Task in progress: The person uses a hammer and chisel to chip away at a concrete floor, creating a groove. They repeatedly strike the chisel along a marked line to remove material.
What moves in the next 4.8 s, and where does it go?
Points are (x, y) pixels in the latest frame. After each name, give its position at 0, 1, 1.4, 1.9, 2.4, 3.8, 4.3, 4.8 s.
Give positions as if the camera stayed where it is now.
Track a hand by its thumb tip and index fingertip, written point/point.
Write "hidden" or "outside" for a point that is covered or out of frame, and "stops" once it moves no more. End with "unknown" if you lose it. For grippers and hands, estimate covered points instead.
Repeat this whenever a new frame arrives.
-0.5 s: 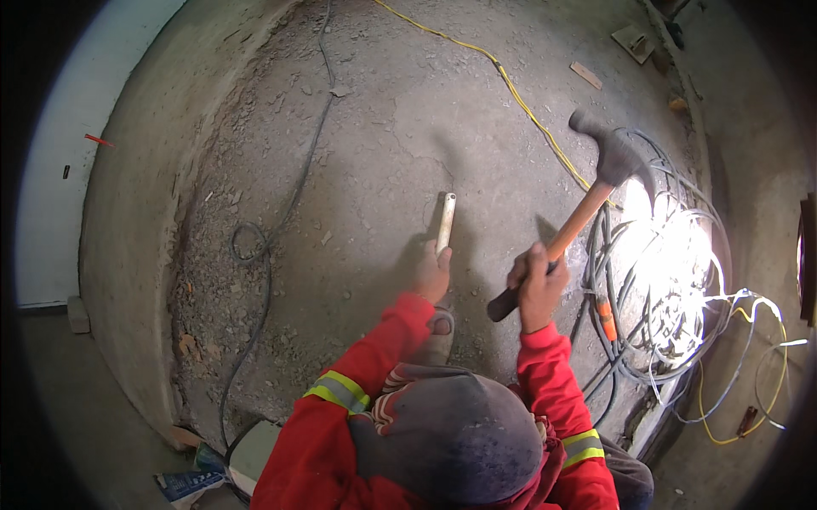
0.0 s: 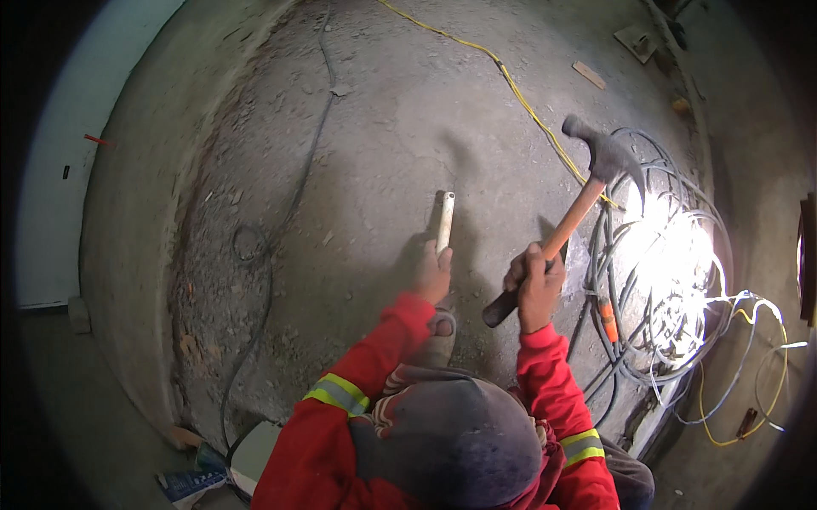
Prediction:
claw hammer with orange handle: (574, 218) (555, 223) (507, 252) (504, 256) (491, 261) (500, 270) (495, 275) (510, 233)
white-handled chisel tool: (444, 227) (446, 233) (443, 233) (446, 236) (441, 240) (443, 249) (442, 250) (413, 256)
left hand: (446, 251)/(441, 246) (444, 258)/(444, 257) (441, 259)/(435, 256) (443, 263)/(433, 252) (441, 265)/(440, 263) (443, 275)/(443, 274) (441, 273)/(437, 271) (408, 282)/(396, 264)
right hand: (533, 250)/(526, 256) (526, 256)/(526, 265) (496, 277)/(498, 285) (490, 282)/(494, 290) (483, 285)/(487, 292) (488, 300)/(492, 313) (485, 310)/(490, 320) (544, 267)/(543, 246)

